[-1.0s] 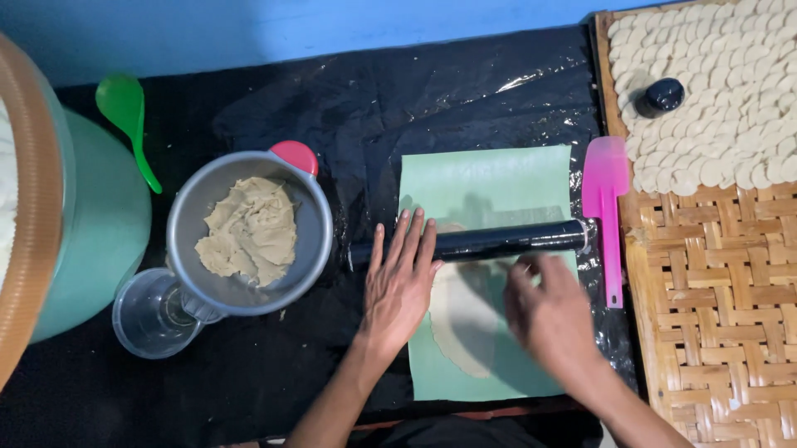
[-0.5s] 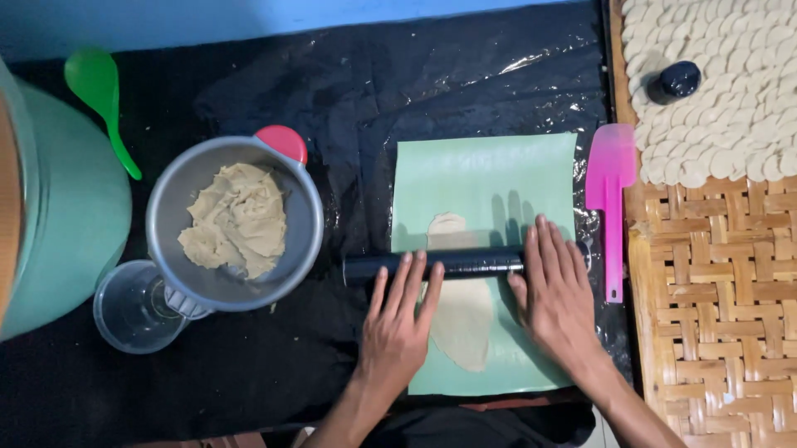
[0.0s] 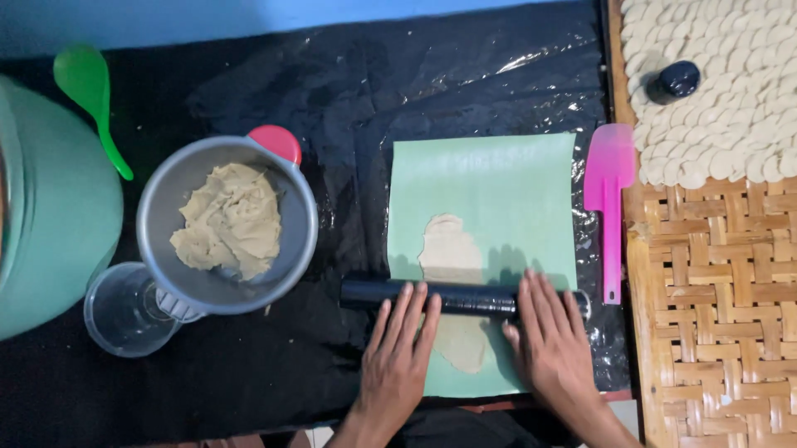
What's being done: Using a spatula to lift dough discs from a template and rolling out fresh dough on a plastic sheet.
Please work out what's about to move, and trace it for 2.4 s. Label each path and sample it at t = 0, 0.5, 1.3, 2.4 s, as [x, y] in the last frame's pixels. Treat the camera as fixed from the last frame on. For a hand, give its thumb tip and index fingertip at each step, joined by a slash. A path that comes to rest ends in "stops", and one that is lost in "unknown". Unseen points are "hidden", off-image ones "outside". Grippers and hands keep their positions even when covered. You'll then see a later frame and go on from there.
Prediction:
black rolling pin: [464, 299] [458, 239] [464, 241] [456, 173]
left hand: [422, 340]/[433, 300] [445, 214]/[417, 165] [452, 220]/[424, 169] [425, 200]/[420, 158]
right hand: [508, 327]/[524, 283] [493, 182]/[514, 133] [474, 217]/[495, 166] [474, 103]/[480, 101]

